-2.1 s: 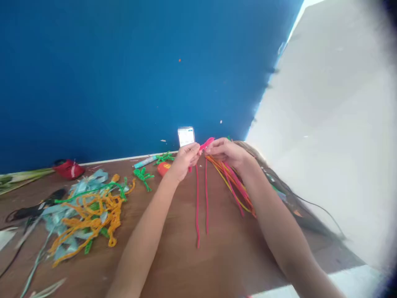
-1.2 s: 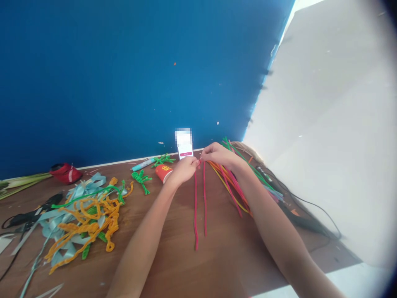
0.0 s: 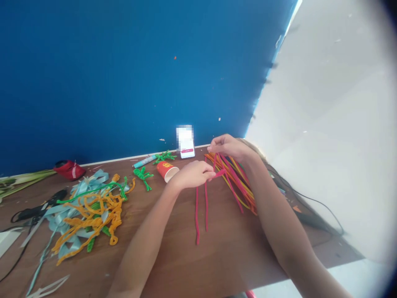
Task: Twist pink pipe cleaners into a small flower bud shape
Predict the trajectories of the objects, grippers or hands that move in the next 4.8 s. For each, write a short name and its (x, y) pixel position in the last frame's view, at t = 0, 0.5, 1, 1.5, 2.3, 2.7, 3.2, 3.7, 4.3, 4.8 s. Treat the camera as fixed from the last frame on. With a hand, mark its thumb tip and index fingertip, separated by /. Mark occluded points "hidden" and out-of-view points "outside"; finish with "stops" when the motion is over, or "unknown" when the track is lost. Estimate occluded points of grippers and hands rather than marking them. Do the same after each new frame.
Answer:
folded pink pipe cleaner bundle: (215, 175) (201, 151) (195, 142) (198, 136) (208, 164) (205, 152) (200, 143) (202, 144) (207, 149) (207, 162)
left hand: (214, 174)/(206, 182) (200, 152)/(198, 163) (194, 143)/(195, 152) (196, 136)/(198, 148) (204, 166)/(201, 173) (201, 155)/(200, 160) (201, 146)/(203, 149) (199, 145)/(200, 154) (204, 147)/(202, 160) (205, 164)/(204, 171)
right hand: (206, 150)/(212, 152) (200, 143)/(206, 140) (207, 150)/(219, 158) (205, 145)/(214, 151) (205, 149)/(209, 154) (208, 145)/(208, 152) (212, 148)/(218, 154) (207, 155)/(217, 155) (209, 154)/(212, 160) (205, 155)/(205, 160)

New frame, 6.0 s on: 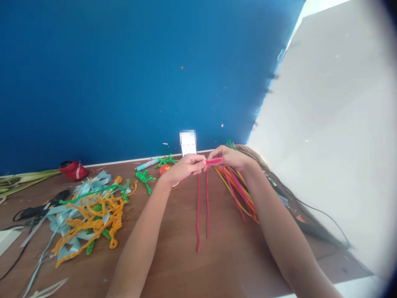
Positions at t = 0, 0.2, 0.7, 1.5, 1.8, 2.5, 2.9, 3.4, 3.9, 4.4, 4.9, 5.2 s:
folded pink pipe cleaner bundle: (208, 162) (208, 165) (206, 165) (203, 157) (203, 154) (202, 148) (206, 163) (201, 158) (200, 156) (203, 159) (197, 151) (200, 145)
left hand: (209, 163)/(204, 173) (205, 171)/(204, 179) (201, 167)/(204, 172) (204, 160)/(203, 164) (204, 157)/(204, 162) (199, 150)/(201, 156) (200, 163)/(198, 170) (196, 163)/(197, 167) (197, 158)/(196, 164) (200, 163)/(195, 169) (193, 153)/(193, 161) (198, 149)/(199, 156)
right hand: (209, 165)/(210, 168) (211, 160)/(212, 163) (213, 156)/(214, 161) (206, 156)/(207, 162) (208, 154)/(207, 161) unknown

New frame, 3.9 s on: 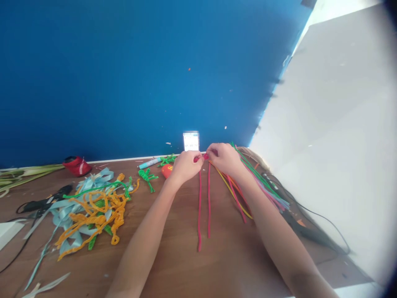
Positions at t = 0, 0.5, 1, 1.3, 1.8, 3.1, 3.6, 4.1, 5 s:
folded pink pipe cleaner bundle: (204, 156) (207, 160) (202, 151) (206, 146) (212, 169) (206, 165) (204, 141) (205, 140) (202, 154)
left hand: (201, 158)/(200, 165) (204, 163)/(199, 169) (197, 153)/(197, 161) (203, 150)/(203, 156) (206, 170)/(197, 174) (201, 166)/(194, 170) (205, 147)/(202, 156) (208, 143)/(208, 152) (200, 156)/(197, 166)
right hand: (211, 153)/(207, 156) (212, 153)/(209, 157) (208, 154)/(206, 159) (208, 154)/(209, 159) (211, 160)/(215, 161) (210, 158)/(212, 163) (206, 146)/(204, 150) (209, 141)/(210, 147) (203, 151)/(204, 157)

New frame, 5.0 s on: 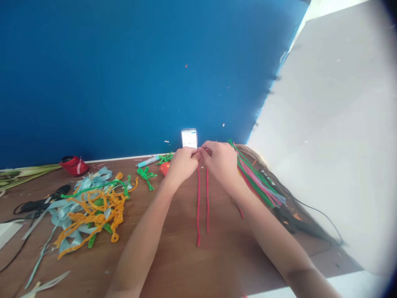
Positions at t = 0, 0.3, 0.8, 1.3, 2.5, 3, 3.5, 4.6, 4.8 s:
folded pink pipe cleaner bundle: (200, 151) (198, 144) (199, 142) (198, 142) (200, 143) (203, 143) stops
left hand: (198, 153)/(195, 164) (197, 143)/(197, 155) (196, 144)/(199, 149) (195, 145)/(195, 155) (200, 148)/(204, 147) (203, 146)/(202, 157) (201, 144)/(201, 154) (201, 144)/(202, 144) (204, 143)/(204, 145)
right hand: (201, 149)/(202, 154) (201, 143)/(199, 146) (200, 144)/(199, 143) (201, 146)/(197, 144) (206, 137)/(203, 135) (206, 139)/(204, 143) (203, 142)/(203, 145) (203, 139)/(203, 141) (204, 139)/(202, 139)

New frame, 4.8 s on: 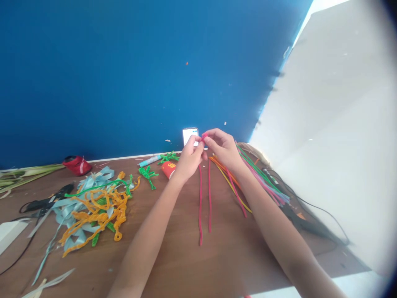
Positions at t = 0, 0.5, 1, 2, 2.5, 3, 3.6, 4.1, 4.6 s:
folded pink pipe cleaner bundle: (204, 139) (209, 140) (206, 138) (203, 140) (200, 139) (196, 155) (200, 146) (191, 157) (192, 179)
left hand: (205, 142)/(205, 144) (209, 142)/(209, 146) (205, 139)/(207, 141) (201, 144)/(204, 148) (199, 141)/(201, 150) (204, 139)/(208, 151) (201, 141)/(201, 146) (198, 145)/(197, 147) (195, 171)/(194, 173)
right hand: (206, 138)/(204, 138) (211, 140)/(211, 143) (212, 140)/(210, 145) (207, 142)/(208, 152) (205, 141)/(207, 152) (204, 138)/(204, 140) (203, 142)/(209, 151) (198, 147)/(198, 153) (195, 169)/(193, 169)

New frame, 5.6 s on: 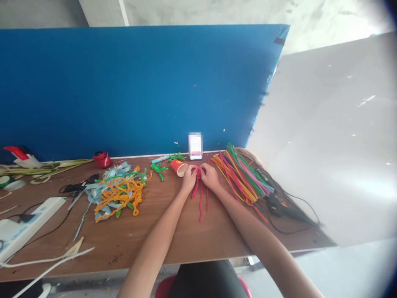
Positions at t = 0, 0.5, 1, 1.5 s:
right hand: (202, 170)/(199, 171) (200, 170)/(199, 172) (202, 161)/(201, 154) (195, 158)/(198, 148)

